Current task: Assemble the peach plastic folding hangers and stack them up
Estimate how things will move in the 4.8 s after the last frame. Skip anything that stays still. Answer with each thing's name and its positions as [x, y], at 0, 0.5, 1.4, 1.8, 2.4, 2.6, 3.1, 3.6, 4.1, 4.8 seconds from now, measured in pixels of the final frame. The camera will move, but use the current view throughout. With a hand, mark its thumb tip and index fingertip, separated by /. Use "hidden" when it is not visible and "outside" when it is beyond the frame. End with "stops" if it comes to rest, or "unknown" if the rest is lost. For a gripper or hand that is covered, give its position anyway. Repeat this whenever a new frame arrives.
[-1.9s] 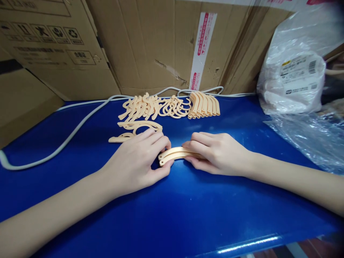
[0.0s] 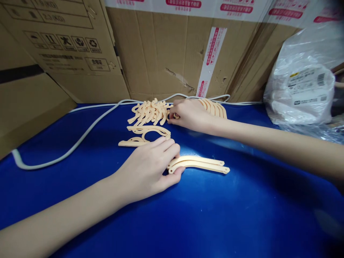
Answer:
peach hanger hook: hidden [174, 110] [209, 142] [208, 144] [209, 143] [209, 142] [210, 141] [210, 142] [215, 144] [218, 143]
peach S-shaped hanger end clip: hidden hidden hidden hidden hidden hidden hidden hidden [203, 137] [196, 144]
left hand: [181, 164]/[174, 165] [181, 163]/[174, 165] [185, 162]/[182, 161] [186, 166]/[182, 164] [181, 139]/[172, 137] [162, 120]/[152, 124] [151, 117]/[140, 122] unknown
right hand: [171, 118]/[172, 117] [181, 118]/[180, 120] [218, 150]/[216, 152] [218, 153]/[217, 155] [222, 149]/[217, 151] [224, 148]/[218, 150] [226, 147]/[220, 150] [224, 149]/[221, 152] [230, 152]/[226, 154] [231, 152]/[227, 155]

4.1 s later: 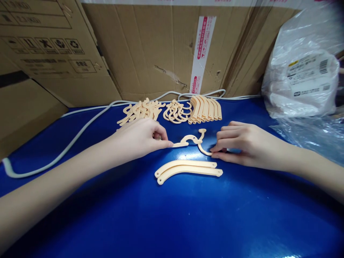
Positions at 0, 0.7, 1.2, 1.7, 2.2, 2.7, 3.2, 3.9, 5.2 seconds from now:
peach curved hanger arm: [189, 170] [189, 170] [189, 170] [189, 170] [189, 170] [189, 170] [189, 170] [192, 171] [144, 173]
peach hanger hook: [200, 146] [202, 145] [202, 145] [202, 145] [198, 149] [197, 150] [197, 149] [200, 152] [203, 128]
peach S-shaped hanger end clip: [184, 140] [176, 149] stops
left hand: [175, 144]/[166, 148] [156, 119]/[144, 123] [154, 116]/[145, 119] unknown
right hand: [214, 155]/[212, 156] [215, 155]/[213, 157] [216, 155]/[212, 157] [216, 156]/[212, 158] [203, 159]/[196, 147] [197, 164]/[186, 144] [209, 140]/[199, 140] [206, 142]/[203, 144] [199, 143]/[203, 147]

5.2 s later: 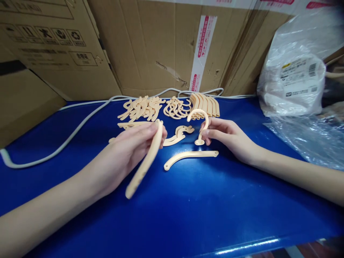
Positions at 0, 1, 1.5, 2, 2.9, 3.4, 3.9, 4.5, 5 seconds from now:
peach curved hanger arm: [147, 162] [170, 155] [171, 143] [174, 147] stops
peach hanger hook: [204, 119] [192, 122] [191, 123] [190, 125] stops
left hand: [159, 125]/[160, 141] [172, 162]/[165, 165] [171, 151]/[173, 150] [170, 154]/[178, 151] [169, 156]/[176, 142] [173, 155]/[181, 146] [172, 157]/[180, 146] [171, 155]/[176, 145] [169, 156]/[178, 145]
right hand: [200, 132]/[203, 136] [189, 131]/[190, 132] [189, 132]/[185, 117] [187, 134]/[185, 121] [187, 134]/[190, 118] [189, 134]/[180, 121] [188, 135]/[179, 123] [188, 134]/[182, 119] [189, 134]/[180, 118]

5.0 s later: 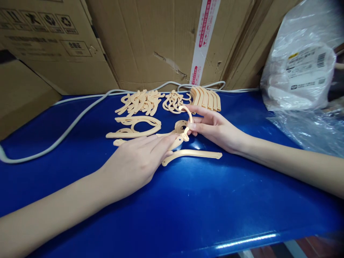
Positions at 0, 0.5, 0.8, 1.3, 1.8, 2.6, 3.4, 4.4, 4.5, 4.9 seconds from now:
peach curved hanger arm: [175, 143] [175, 144] [176, 144] [174, 144] [175, 145] [168, 145] [145, 162] [141, 169] [140, 170] [139, 172]
peach curved hanger arm: [192, 153] [192, 153] [192, 153] [192, 153] [192, 153] [192, 153] [177, 148] stops
peach hanger hook: [190, 118] [190, 120] [191, 119] [193, 119] [194, 119] [193, 117] [167, 114] [173, 122] stops
left hand: [167, 149]/[176, 138] [164, 148]/[177, 138] [164, 150]/[179, 137] [163, 149]/[177, 136] [165, 150]/[179, 137] [169, 149]/[180, 134] [171, 140]/[167, 135] [177, 140]/[171, 141] [177, 140]/[170, 143] [178, 144]/[169, 144]
right hand: [188, 127]/[179, 109] [187, 128]/[178, 110] [187, 128]/[178, 111] [188, 129]/[180, 110] [188, 127]/[177, 106] [186, 128]/[175, 101] [184, 144]/[181, 148] [180, 151]/[173, 139] [180, 151]/[173, 140] [180, 154]/[174, 143]

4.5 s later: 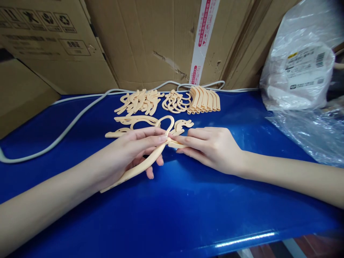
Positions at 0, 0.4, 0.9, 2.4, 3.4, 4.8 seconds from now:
peach curved hanger arm: [138, 169] [137, 171] [136, 171] [141, 167] [105, 147] [105, 144]
peach curved hanger arm: [177, 145] [176, 147] [175, 149] [176, 151] [187, 144] [182, 123]
peach hanger hook: [171, 122] [170, 120] [169, 120] [174, 125] [180, 133] [173, 121]
left hand: [176, 139]/[168, 142] [176, 143]/[167, 143] [172, 143]/[165, 145] [181, 149]/[172, 153] [169, 157]/[152, 165] [170, 152]/[154, 160]
right hand: [179, 150]/[171, 139] [179, 153]/[172, 142] [177, 156]/[172, 144] [177, 155]/[178, 149] [170, 161]/[181, 133] [179, 142]/[173, 137]

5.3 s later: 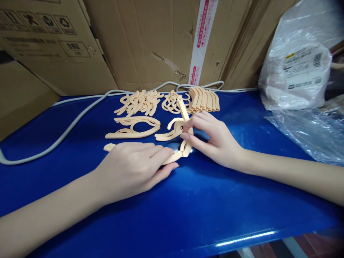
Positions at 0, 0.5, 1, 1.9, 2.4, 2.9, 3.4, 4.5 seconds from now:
peach curved hanger arm: [169, 159] [184, 153] [192, 152] [192, 143] [178, 144] [175, 148] [176, 144] [177, 146]
peach curved hanger arm: [187, 123] [191, 116] [193, 118] [190, 123] [192, 124] [200, 117] [198, 112] [193, 113]
peach hanger hook: [177, 121] [189, 127] [191, 126] [193, 128] [190, 128] [193, 128] [192, 123] [190, 125]
peach S-shaped hanger end clip: hidden hidden hidden [165, 139] [167, 139] [166, 142] [166, 136] [161, 145]
peach S-shaped hanger end clip: [174, 131] [174, 131] [174, 129] [166, 134] [166, 134] [167, 134] hidden [166, 134]
left hand: [175, 162]/[167, 159] [172, 154]/[169, 151] [171, 154]/[173, 142] [163, 144]/[162, 136] [162, 143]/[162, 137] [163, 144]/[166, 137] [158, 141]/[162, 141] [162, 146]/[153, 158]
right hand: [183, 136]/[186, 138] [201, 129]/[194, 126] [194, 123]/[190, 115] [193, 125]/[185, 122] [180, 147]/[187, 146] [180, 152]/[184, 146] [182, 149]/[179, 140] [181, 151]/[172, 140]

